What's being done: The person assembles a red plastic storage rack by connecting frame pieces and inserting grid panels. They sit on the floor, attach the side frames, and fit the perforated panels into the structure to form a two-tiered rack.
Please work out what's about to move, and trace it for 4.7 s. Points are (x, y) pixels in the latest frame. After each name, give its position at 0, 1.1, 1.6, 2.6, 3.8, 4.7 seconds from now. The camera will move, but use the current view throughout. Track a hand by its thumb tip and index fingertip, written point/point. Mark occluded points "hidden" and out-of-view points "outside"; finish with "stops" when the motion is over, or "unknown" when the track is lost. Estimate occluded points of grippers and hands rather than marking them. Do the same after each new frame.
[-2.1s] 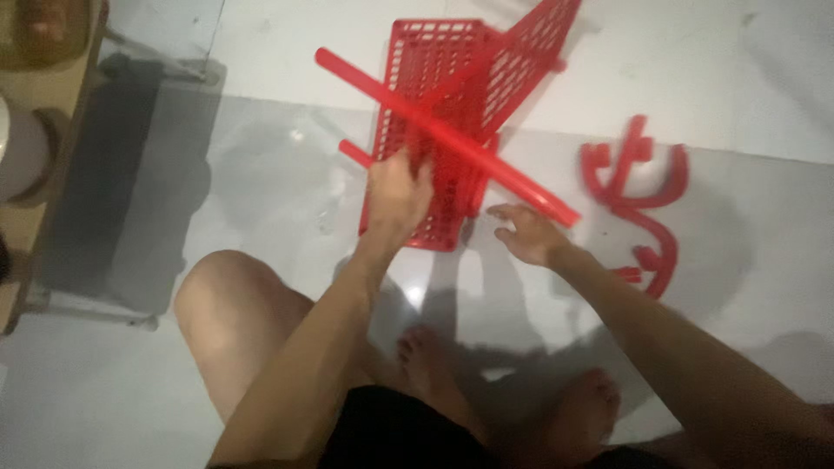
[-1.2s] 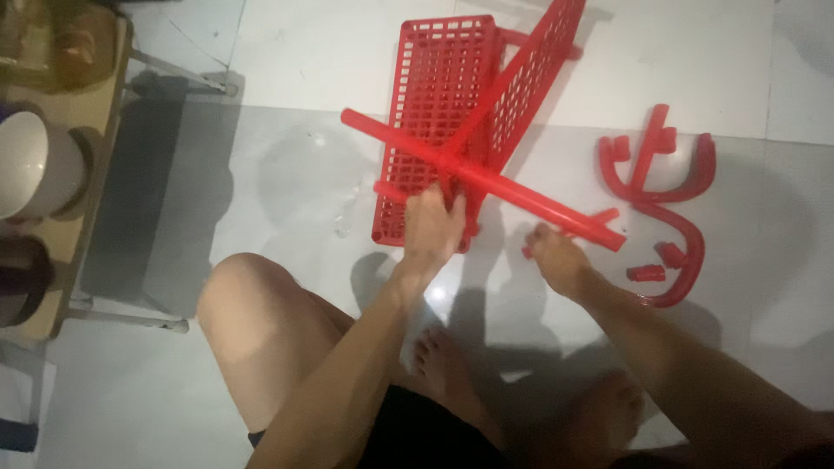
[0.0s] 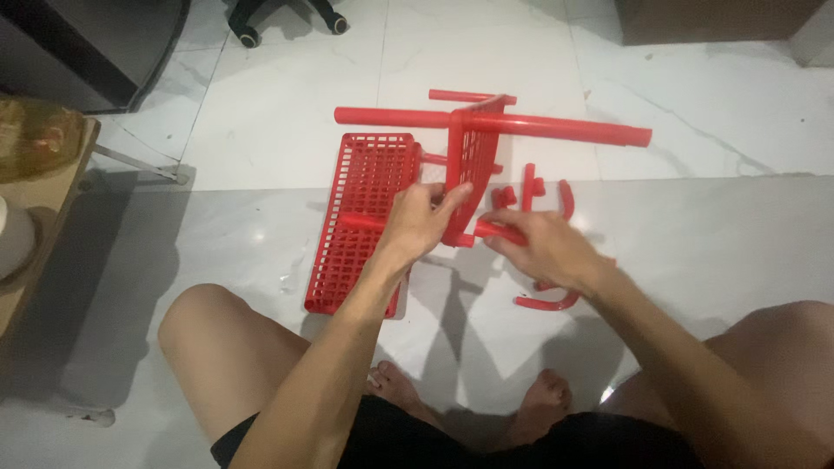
red grid panel with tube legs (rack frame): (474, 163) (474, 125) (479, 126) (478, 119) (462, 103) (494, 131)
straight red plastic tube: (541, 244) (575, 202) (568, 201) (569, 198) (525, 150) (553, 101)
left hand: (467, 188)/(456, 204) (470, 206)/(458, 183) (476, 207)/(466, 190) (467, 204)/(446, 171) (448, 153)/(452, 155) (487, 65)/(476, 109)
right hand: (488, 242)/(491, 227) (503, 210)/(500, 187) (501, 204)/(502, 193) (502, 206)/(513, 190) (478, 165)/(470, 154) (507, 238)/(526, 225)

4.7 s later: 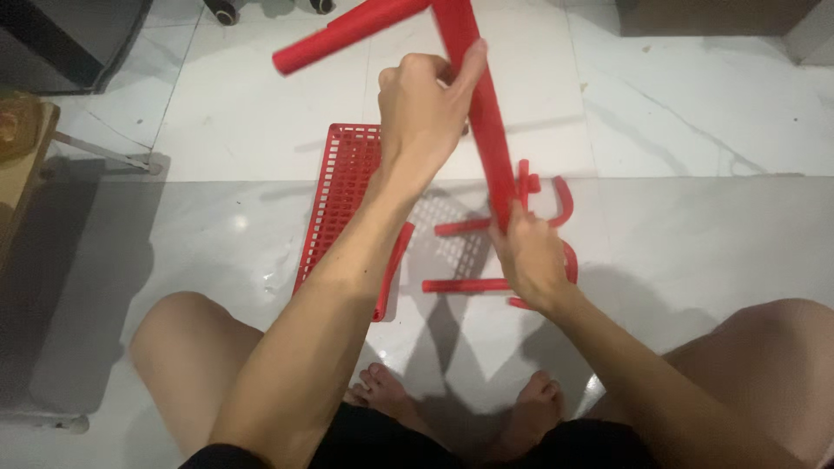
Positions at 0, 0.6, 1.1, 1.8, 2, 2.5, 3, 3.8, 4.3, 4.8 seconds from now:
red grid panel with tube legs (rack frame): (485, 117) (490, 164) (448, 160) (417, 142) (409, 134) (406, 146) (441, 142) (444, 167) (447, 163) (448, 161)
straight red plastic tube: (553, 88) (568, 61) (517, 79) (494, 65) (487, 60) (481, 58) (514, 40) (514, 75) (514, 70) (510, 68)
straight red plastic tube: (395, 261) (395, 261) (395, 261) (395, 261) (395, 261) (449, 274) (502, 222) (532, 196) (528, 252) (528, 256)
left hand: (480, 46)/(466, 94) (491, 293)/(460, 257) (438, 216)/(428, 230) (383, 176)/(367, 162) (371, 172)/(359, 164) (382, 181)/(368, 200) (427, 223)/(418, 193) (449, 198)/(434, 182) (452, 158)/(434, 142) (460, 156)/(438, 151)
right hand: (495, 229)/(514, 216) (477, 208)/(488, 216) (470, 179)/(452, 181) (428, 259)/(416, 244) (421, 258)/(416, 254) (441, 284)/(450, 280) (496, 217)/(485, 189) (485, 198)/(478, 173) (480, 260)/(468, 238) (468, 262)/(465, 245)

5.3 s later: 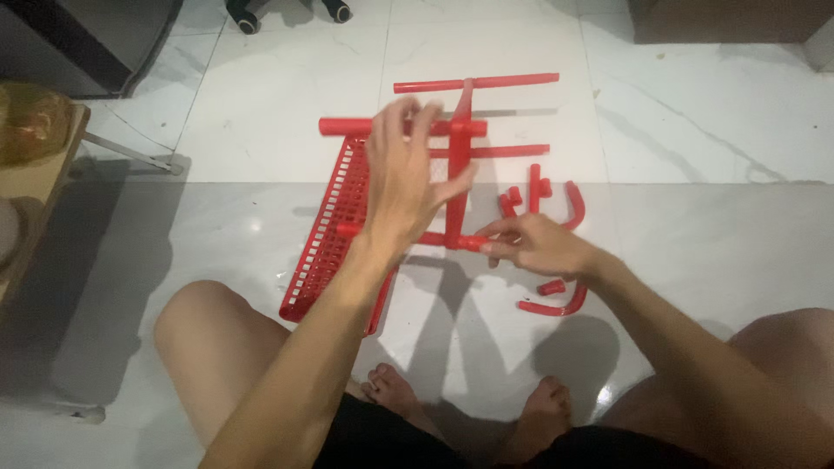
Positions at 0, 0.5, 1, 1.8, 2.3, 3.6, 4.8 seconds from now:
red grid panel with tube legs (rack frame): (460, 167) (454, 154) (455, 158) (459, 156) (447, 155) (454, 156) (446, 175)
straight red plastic tube: (516, 81) (515, 76) (518, 79) (529, 79) (534, 77) (534, 76) (529, 99)
straight red plastic tube: (534, 250) (538, 230) (533, 237) (525, 248) (487, 275) (483, 285) (478, 303)
straight red plastic tube: (534, 193) (534, 193) (534, 193) (534, 193) (534, 193) (534, 193) (497, 223)
red U-shaped handle: (554, 228) (554, 228) (554, 228) (554, 228) (549, 225) (542, 252) hidden
left hand: (478, 172)/(440, 111) (452, 239)/(444, 223) (449, 239)/(447, 230) (452, 228)/(436, 218) (420, 209)/(402, 192) (426, 217)/(412, 226) (418, 214)/(408, 221)
right hand: (485, 249)/(486, 244) (480, 235)/(486, 219) (474, 245)/(477, 224) (463, 247)/(469, 232) (513, 227)/(514, 223) (517, 230)/(517, 218) (496, 239)/(509, 231)

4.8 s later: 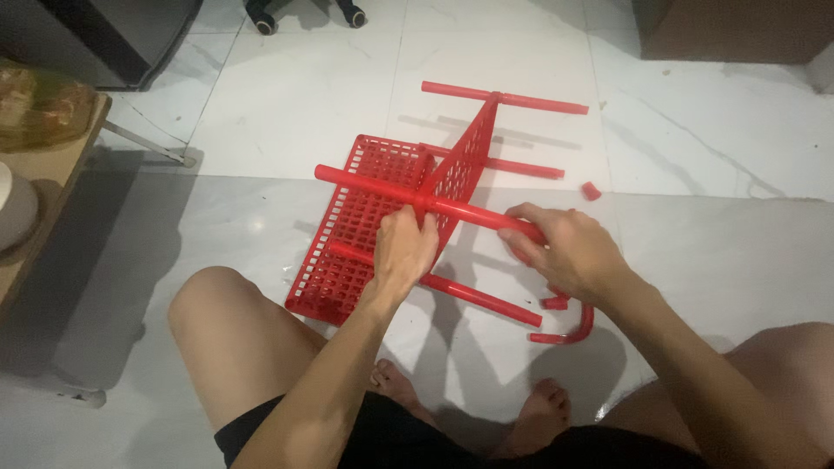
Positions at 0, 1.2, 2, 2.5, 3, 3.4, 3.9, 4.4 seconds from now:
red grid panel with tube legs (rack frame): (459, 176) (461, 175) (491, 176) (509, 180) (512, 173) (509, 173) (521, 174) (527, 179)
red perforated shelf panel: (361, 228) (361, 228) (361, 228) (365, 226) (363, 223) (352, 213) (351, 191) (391, 181)
straight red plastic tube: (543, 104) (549, 101) (553, 97) (559, 83) (558, 77) (551, 74) (561, 82) (559, 84)
straight red plastic tube: (487, 302) (484, 301) (527, 311) (548, 295) (553, 288) (556, 288) (567, 294) (587, 299)
straight red plastic tube: (508, 224) (509, 228) (564, 257) (595, 255) (602, 245) (601, 234) (622, 226) (644, 218)
left hand: (431, 214)/(420, 220) (432, 222)/(420, 226) (469, 277)/(473, 243) (394, 311)/(368, 282) (374, 307)/(360, 281) (392, 266)/(354, 244) (357, 168)/(361, 192) (393, 146)/(406, 174)
right hand: (509, 238)/(520, 232) (500, 227)/(507, 238) (482, 254)/(460, 217) (508, 256)/(514, 237) (498, 247)/(512, 231) (497, 229)/(513, 206) (516, 215)/(519, 192) (532, 215)/(534, 194)

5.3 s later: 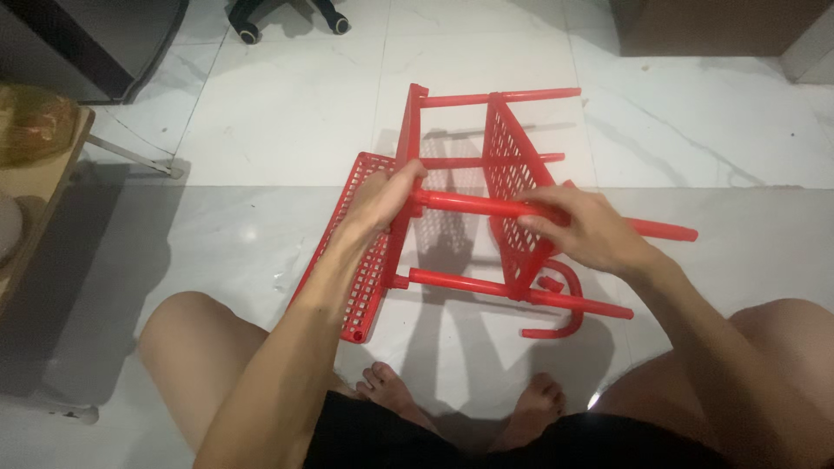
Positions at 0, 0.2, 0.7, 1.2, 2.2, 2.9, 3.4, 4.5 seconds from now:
red grid panel with tube legs (rack frame): (519, 193) (519, 193) (519, 191) (531, 181) (551, 188) (552, 190) (546, 186) (544, 180)
red perforated shelf panel: (405, 189) (407, 189) (409, 191) (423, 190) (431, 187) stops
straight red plastic tube: (580, 305) (578, 306) (587, 294) (609, 288) (637, 281) (636, 288) (633, 288) (629, 294)
straight red plastic tube: (629, 225) (628, 229) (643, 210) (657, 199) (685, 181) (686, 190) (682, 191) (680, 205)
left hand: (421, 168)/(415, 199) (422, 171)/(417, 190) (428, 164)/(412, 195) (443, 157)/(432, 189) (461, 165)/(454, 184) (476, 167)/(443, 192) (479, 184)/(446, 212) (482, 193)/(462, 199)
right hand: (522, 223)/(522, 204) (524, 230)/(520, 209) (526, 219)/(530, 193) (521, 243)/(526, 228) (476, 292)/(471, 268) (466, 289)/(462, 265) (471, 285)/(475, 267) (494, 206)/(493, 178)

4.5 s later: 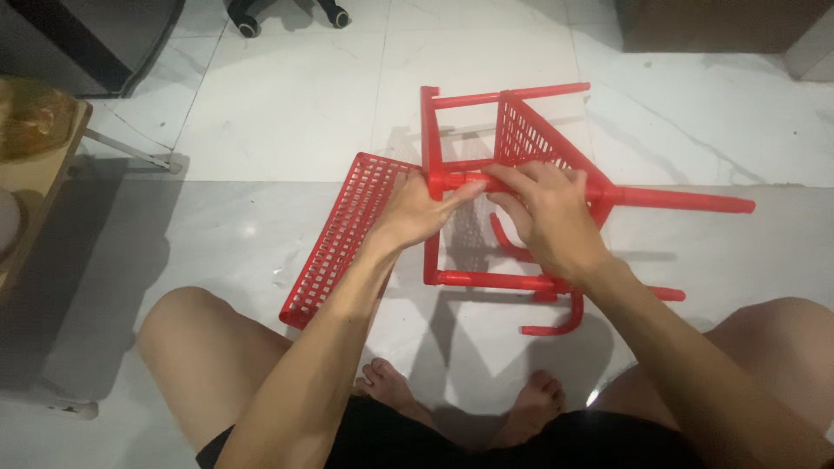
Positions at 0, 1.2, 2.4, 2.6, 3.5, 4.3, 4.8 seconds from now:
red grid panel with tube legs (rack frame): (547, 176) (543, 181) (497, 219) (492, 220) (464, 209) (455, 237) (444, 224)
red perforated shelf panel: (431, 186) (433, 194) (420, 161) (429, 153) (420, 145) (449, 168) (455, 148)
straight red plastic tube: (550, 90) (553, 86) (599, 142) (623, 172) (617, 195) (604, 287) (554, 283)
straight red plastic tube: (631, 290) (637, 290) (490, 353) (454, 353) (379, 304) hidden hidden
straight red plastic tube: (684, 202) (680, 202) (533, 314) (500, 321) (366, 324) (310, 300) (277, 237)
left hand: (485, 188)/(464, 194) (454, 175)/(440, 195) (381, 185)/(381, 161) (428, 200)/(430, 179) (381, 209)/(392, 186) (345, 197)/(362, 189) (355, 195)/(363, 181)
right hand: (496, 201)/(495, 173) (481, 223)/(475, 196) (488, 225)/(479, 232) (479, 229)/(475, 236) (542, 191)/(524, 194) (573, 206)/(564, 228) (554, 197)/(543, 213)

